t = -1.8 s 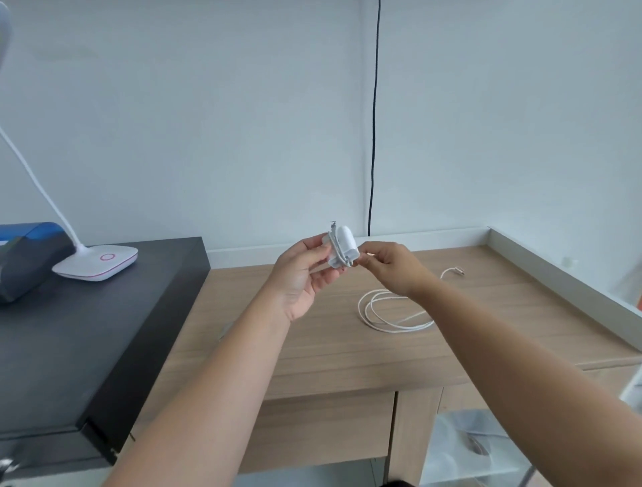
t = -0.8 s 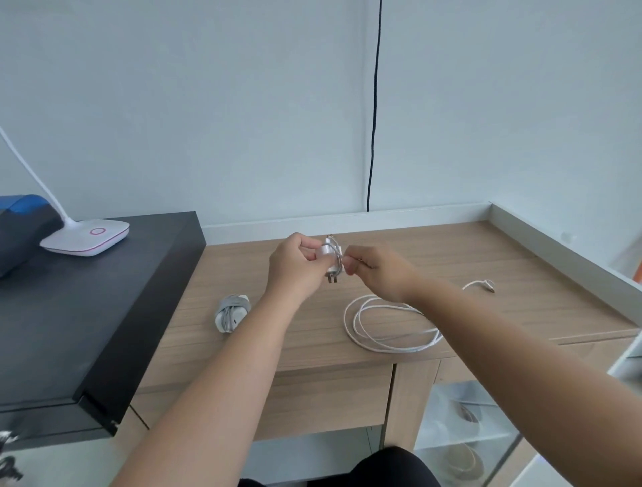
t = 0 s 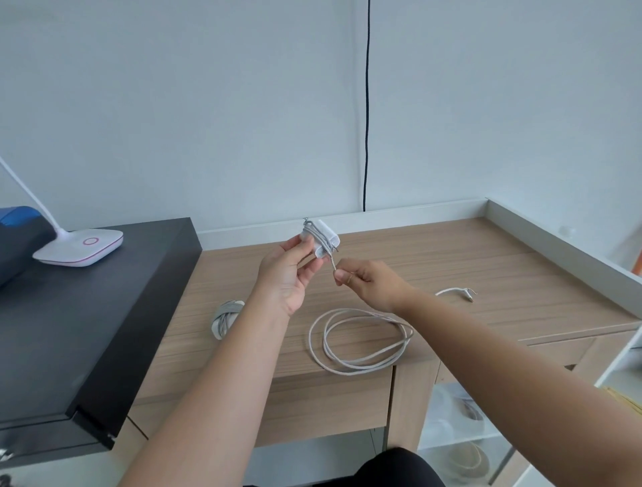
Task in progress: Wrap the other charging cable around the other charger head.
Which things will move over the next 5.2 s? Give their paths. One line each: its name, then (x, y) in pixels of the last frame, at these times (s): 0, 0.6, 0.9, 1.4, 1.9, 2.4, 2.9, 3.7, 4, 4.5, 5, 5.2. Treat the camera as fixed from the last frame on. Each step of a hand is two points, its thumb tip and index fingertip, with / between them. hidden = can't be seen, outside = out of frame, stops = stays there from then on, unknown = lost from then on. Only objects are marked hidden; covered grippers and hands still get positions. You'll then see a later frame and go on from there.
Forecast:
white charger head with cable: (321, 237) (336, 272) (341, 289) (321, 263) (321, 269) (337, 271) (318, 238) (334, 246) (334, 252) (338, 255) (319, 242) (324, 250)
left hand: (313, 236)/(313, 236) (329, 277)/(330, 265) (336, 287)/(337, 275) (319, 254)/(308, 241) (338, 267)/(324, 252) (344, 275)/(334, 258) (314, 236)/(308, 226) (339, 246)/(338, 227) (334, 251)/(336, 235) (333, 256)/(335, 239) (314, 240)/(308, 225) (325, 253)/(322, 234)
right hand: (337, 271)/(342, 286) (352, 264)/(350, 275) (348, 261)/(350, 274) (333, 259)/(334, 264) (342, 264)/(344, 267) (341, 256)/(353, 266) (338, 263)/(332, 273) (340, 232)/(347, 241) (339, 236)/(350, 247) (344, 227)/(355, 244) (329, 272)/(327, 287) (344, 253)/(344, 266)

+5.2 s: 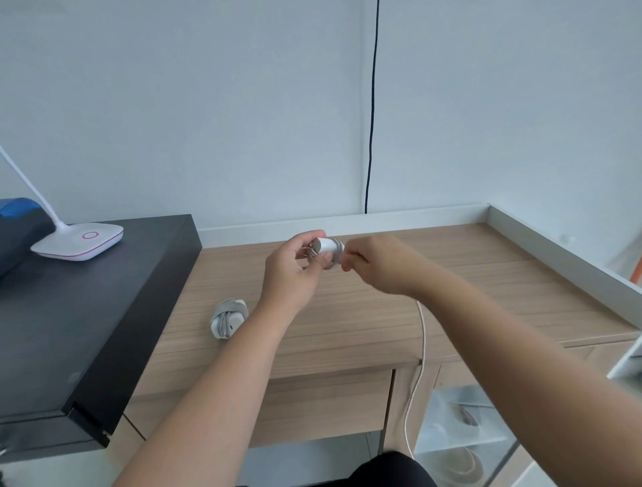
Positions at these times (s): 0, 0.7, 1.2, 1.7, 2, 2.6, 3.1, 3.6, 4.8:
white charger head with cable: (327, 251) (333, 249) (328, 263) (348, 279) (352, 277) (337, 268) (355, 294) (337, 273) (335, 270)
left hand: (327, 254)/(325, 235) (328, 249)/(321, 232) (333, 268)/(325, 248) (345, 283)/(343, 259) (345, 288)/(344, 256) (330, 268)/(322, 247) (345, 292)/(349, 267) (330, 276)/(321, 255) (327, 274)/(317, 254)
right hand: (347, 255)/(346, 268) (333, 269)/(333, 289) (340, 270)/(343, 286) (340, 254)/(369, 255) (343, 248)/(355, 264) (339, 297)/(339, 314) (352, 264)/(374, 273) (331, 299)/(340, 326) (336, 300)/(336, 317)

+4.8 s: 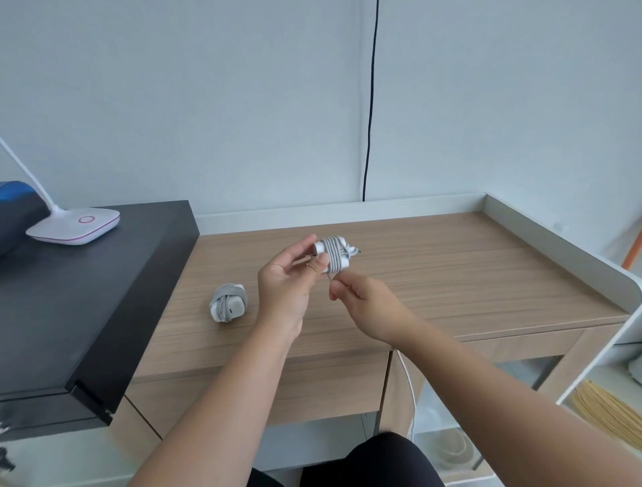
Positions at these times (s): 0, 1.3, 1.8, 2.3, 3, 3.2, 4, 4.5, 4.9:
white charger head with cable: (334, 254) (347, 283) (343, 255) (331, 258) (326, 265) (325, 262) (323, 264) (315, 267) (319, 294)
left hand: (327, 258)/(317, 238) (341, 283)/(340, 262) (332, 259)/(327, 238) (321, 253)/(315, 240) (320, 265)/(314, 245) (318, 260)/(308, 240) (320, 258)/(315, 252) (327, 267)/(313, 244) (332, 294)/(323, 272)
right hand: (335, 283)/(335, 300) (344, 257)/(345, 265) (342, 270)/(335, 270) (333, 281)/(329, 292) (336, 265)/(343, 266) (340, 262)/(342, 263) (342, 262)/(344, 265) (339, 274)/(343, 273) (341, 272)/(342, 271)

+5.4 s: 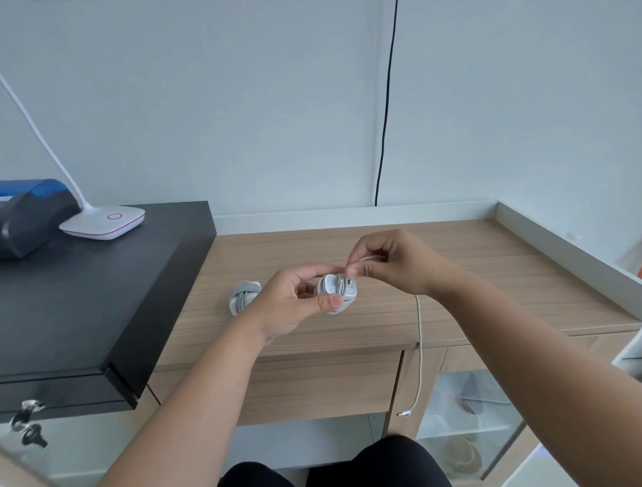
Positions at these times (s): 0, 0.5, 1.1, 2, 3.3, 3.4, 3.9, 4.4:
white charger head with cable: (337, 292) (328, 248) (326, 254) (353, 288) (348, 257) (348, 256) (345, 256) (347, 276)
left hand: (348, 297)/(348, 272) (323, 242)/(328, 236) (315, 248)/(318, 245) (354, 293)/(356, 268) (333, 251)/(350, 253) (335, 254)/(347, 251) (340, 256)/(342, 243) (355, 277)/(343, 256)
right hand: (346, 272)/(350, 272) (347, 267)/(341, 262) (335, 282)/(341, 290) (352, 260)/(358, 264) (356, 271)/(347, 257) (359, 268)/(351, 260) (358, 276)/(355, 271) (362, 287)/(375, 296)

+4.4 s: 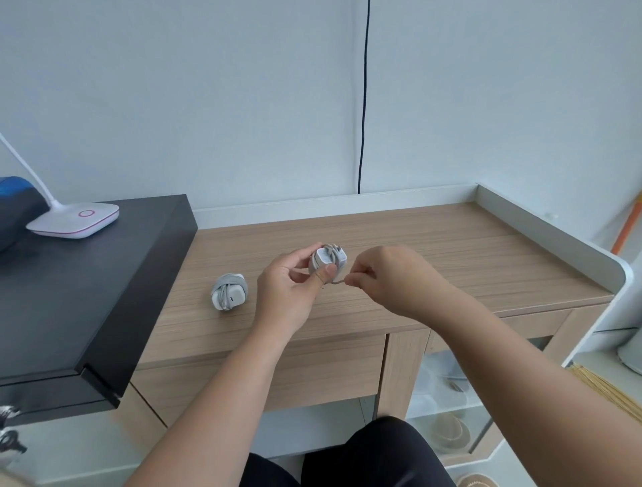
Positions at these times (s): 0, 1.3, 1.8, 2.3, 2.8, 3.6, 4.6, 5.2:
white charger head with cable: (328, 263) (334, 279) (328, 283) (322, 288) (321, 286) (316, 286) (318, 294) (311, 281)
left hand: (337, 263)/(324, 243) (350, 292)/(342, 257) (343, 299)/(335, 265) (332, 308)/(323, 272) (333, 303)/(329, 272) (335, 298)/(321, 270) (334, 308)/(327, 275) (312, 280)/(302, 263)
right hand: (344, 273)/(357, 281) (362, 263)/(359, 256) (354, 259)/(355, 244) (337, 269)/(349, 253) (343, 268)/(347, 266) (338, 283)/(327, 270) (351, 290)/(331, 279) (336, 279)/(326, 269)

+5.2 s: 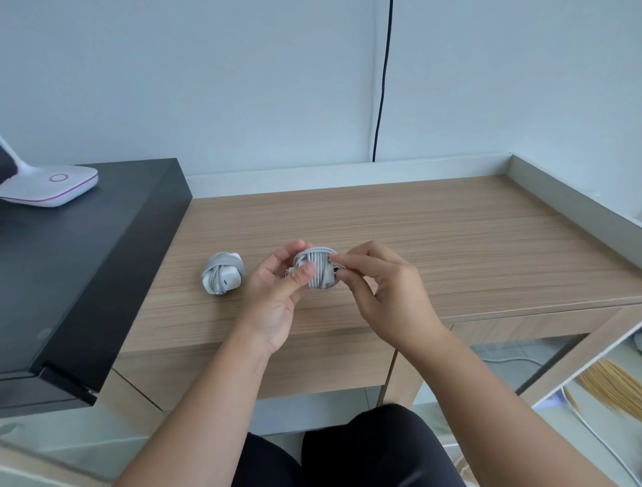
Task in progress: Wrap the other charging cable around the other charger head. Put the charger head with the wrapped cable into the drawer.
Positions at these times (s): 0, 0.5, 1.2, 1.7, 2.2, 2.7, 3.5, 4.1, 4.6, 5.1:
white charger head with cable: (317, 268) (318, 268) (321, 270) (328, 286) (326, 282) (330, 291) (317, 261) (283, 261) stops
left hand: (318, 269)/(306, 245) (300, 254)/(307, 240) (315, 252)/(314, 250) (324, 265)/(327, 263) (313, 269)/(321, 260) (329, 275)/(329, 268) (292, 250)/(302, 255) (272, 291)/(269, 260) (254, 344)/(217, 321) (241, 365)/(214, 380)
right hand: (346, 267)/(335, 254) (344, 262)/(326, 253) (340, 278)/(338, 271) (345, 295)/(348, 283) (345, 277)/(339, 274) (349, 285)/(345, 282) (321, 276)/(325, 243) (282, 268)/(288, 244) (315, 289)/(323, 249) (341, 311)/(330, 302)

